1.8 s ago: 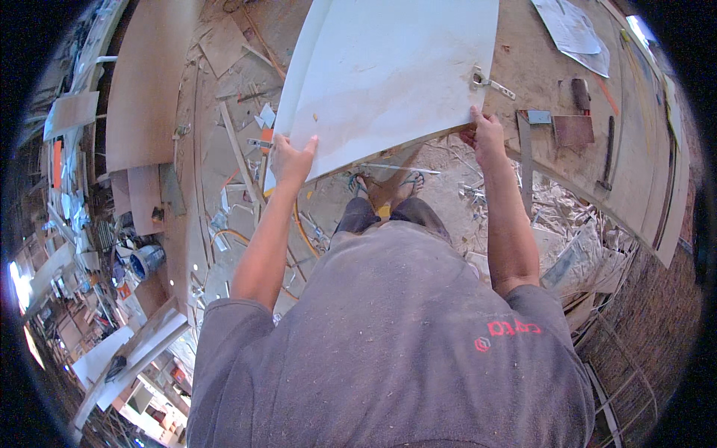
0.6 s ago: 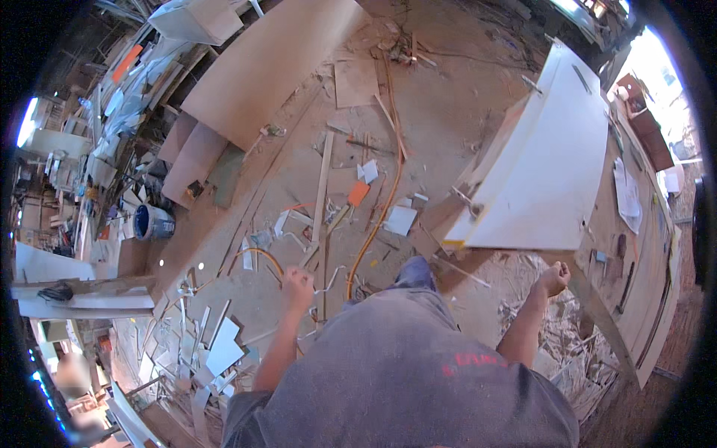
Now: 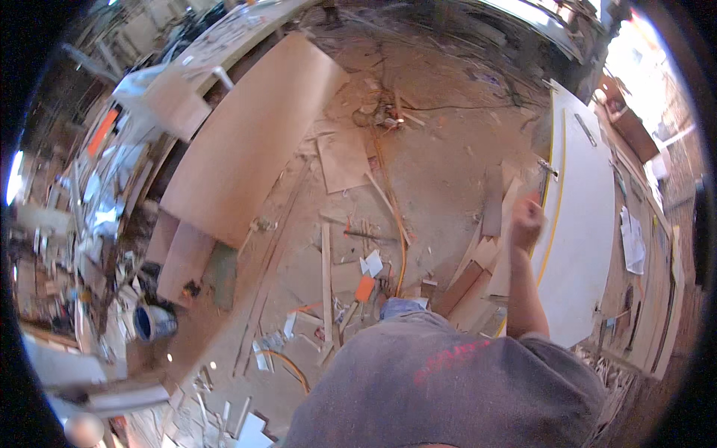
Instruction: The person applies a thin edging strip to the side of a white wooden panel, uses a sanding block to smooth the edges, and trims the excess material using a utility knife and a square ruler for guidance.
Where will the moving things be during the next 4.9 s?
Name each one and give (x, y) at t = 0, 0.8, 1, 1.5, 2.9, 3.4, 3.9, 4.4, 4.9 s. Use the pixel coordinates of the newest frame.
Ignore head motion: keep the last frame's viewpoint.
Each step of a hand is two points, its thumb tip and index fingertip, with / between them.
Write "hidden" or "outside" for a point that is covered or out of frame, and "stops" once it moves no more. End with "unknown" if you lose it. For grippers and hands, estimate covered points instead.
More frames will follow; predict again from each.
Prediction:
left hand: (312, 366)/(313, 371) (317, 109)/(313, 112) (361, 73)/(358, 76) (397, 95)/(392, 96) (550, 80)/(549, 79) (616, 134)/(616, 136) (632, 166)/(635, 170) (632, 178)/(638, 188) (631, 177)/(638, 188)
right hand: (525, 211)/(529, 206) (473, 253)/(472, 262) (455, 243)/(453, 251) (521, 89)/(523, 94) (610, 156)/(610, 159) (603, 159)/(603, 161) (604, 152)/(602, 154) (610, 157)/(606, 155) (613, 156)/(610, 157)

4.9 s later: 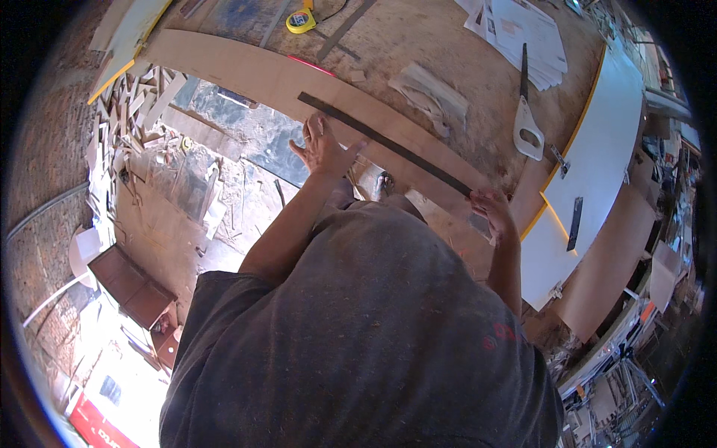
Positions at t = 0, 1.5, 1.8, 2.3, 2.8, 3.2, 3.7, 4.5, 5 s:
yellow edging strip with dark back: (389, 142) outside (399, 443) (465, 417) (469, 414) (567, 384) (644, 309) (674, 230) (676, 184)
left hand: (364, 145)/(320, 117) (443, 224)/(453, 222) (428, 264)/(434, 252) (461, 305)/(459, 292) (530, 306)/(529, 302) (529, 250)/(527, 241) (558, 236)/(554, 233) (590, 217)/(585, 217) (615, 144)/(610, 143)
right hand: (472, 193)/(472, 192) outside outside (483, 408)/(486, 409) (483, 410)/(482, 412) (560, 372)/(564, 372) (633, 301)/(637, 300) (669, 213)/(672, 209) (669, 171)/(670, 167)

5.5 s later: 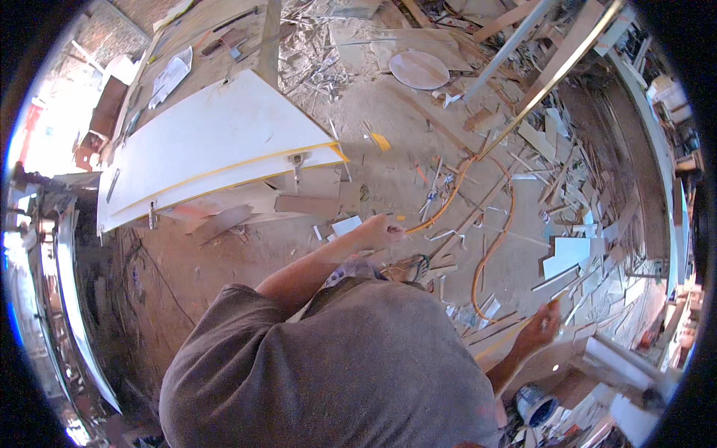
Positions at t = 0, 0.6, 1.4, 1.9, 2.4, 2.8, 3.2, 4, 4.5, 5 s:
yellow edging strip with dark back: (510, 336) (421, 79) (367, 34) (334, 52) (309, 77) (292, 78) (266, 30) (303, 95) (305, 100) (312, 83)
left hand: (409, 238)/(402, 237) (412, 77)/(438, 102) (377, 60)/(380, 66) (348, 80)/(353, 82) (321, 95)/(325, 96) (310, 92)/(312, 94) (305, 101)/(308, 105) (357, 153)/(354, 161) (356, 149)/(353, 157) (363, 152)/(357, 163)
right hand: (543, 313)/(553, 308) (426, 105)/(411, 97) outside (306, 15)/(299, 16) (270, 40)/(264, 42) (253, 51)/(249, 56) (229, 17)/(225, 21) (332, 119)/(331, 130) (334, 121)/(331, 131) (316, 80)/(307, 96)

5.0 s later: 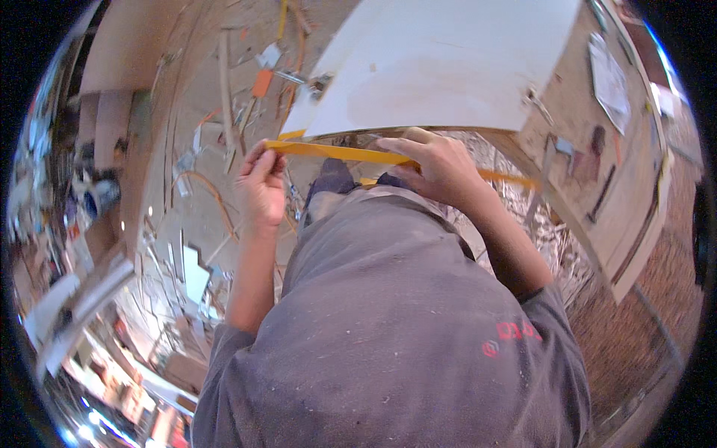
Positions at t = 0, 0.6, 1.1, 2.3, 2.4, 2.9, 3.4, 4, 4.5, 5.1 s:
yellow edging strip with dark back: (406, 161) (424, 148) (422, 145) (411, 127) stops
left hand: (271, 155)/(265, 142) (273, 148)/(276, 139) (276, 157)/(280, 149) (274, 145)/(278, 141) (273, 146)/(277, 142) (270, 146)/(274, 143) (271, 144)/(275, 141) (272, 145)/(275, 142) (274, 143)/(277, 139) (275, 140)/(279, 137)
right hand: (400, 169)/(382, 141) (472, 166)/(485, 151) (492, 141)/(504, 153) (488, 122)/(496, 131) (489, 122)/(496, 131) (488, 127)/(492, 136) (492, 123)/(494, 132) stops

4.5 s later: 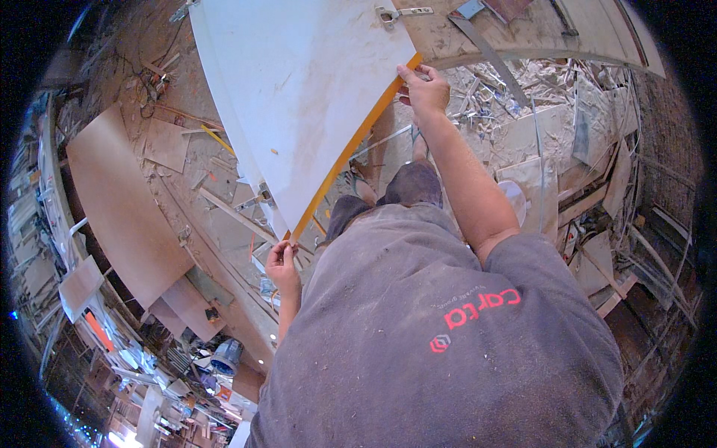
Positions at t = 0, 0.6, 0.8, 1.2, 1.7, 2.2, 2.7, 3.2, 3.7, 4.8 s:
yellow edging strip with dark back: (351, 147) (350, 146) (351, 144) (349, 146) (346, 156) (345, 157) (340, 158) (342, 158) (342, 158) (355, 137)
left hand: (287, 246)/(287, 241) (286, 245)/(286, 240) (286, 245)/(287, 240) (286, 245)/(287, 240) (289, 243)/(289, 238) (291, 242)/(289, 236) (299, 234)/(296, 226) (303, 233)/(296, 226) (303, 232)/(299, 225) (316, 194)/(307, 170)
right hand: (399, 68)/(413, 67) (396, 67)/(408, 70) (397, 67)/(407, 71) (380, 107)/(392, 105) (341, 150)/(353, 142) (345, 146)/(356, 141) (320, 211)/(311, 207) (321, 214)/(308, 212) (317, 217)/(308, 215) (398, 88)/(413, 66)

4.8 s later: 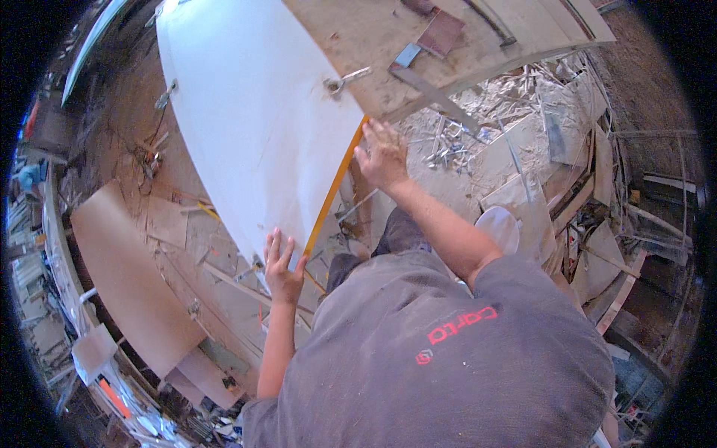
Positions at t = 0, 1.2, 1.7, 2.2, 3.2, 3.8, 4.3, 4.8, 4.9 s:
wooden sanding block with reddish-brown sandpaper: (440, 34) (449, 115) (429, 191) (387, 139) (323, 215) (342, 169) (383, 106) (324, 215) (313, 247)
left hand: (305, 259)/(293, 238) (280, 152)/(265, 126) (283, 143)/(268, 121) (287, 148)/(265, 120) (294, 147)/(269, 117) (291, 148)/(266, 118) (289, 148)/(266, 119) (295, 147)/(269, 115) (294, 145)/(267, 117)
right hand: (360, 149)/(370, 125) (486, 103)/(439, 85) (466, 193)/(429, 154) (386, 159)/(389, 147) (335, 224)/(329, 206) (354, 187)/(352, 164) (387, 127)/(384, 108) (336, 218)/(335, 202) (319, 255)/(320, 239)

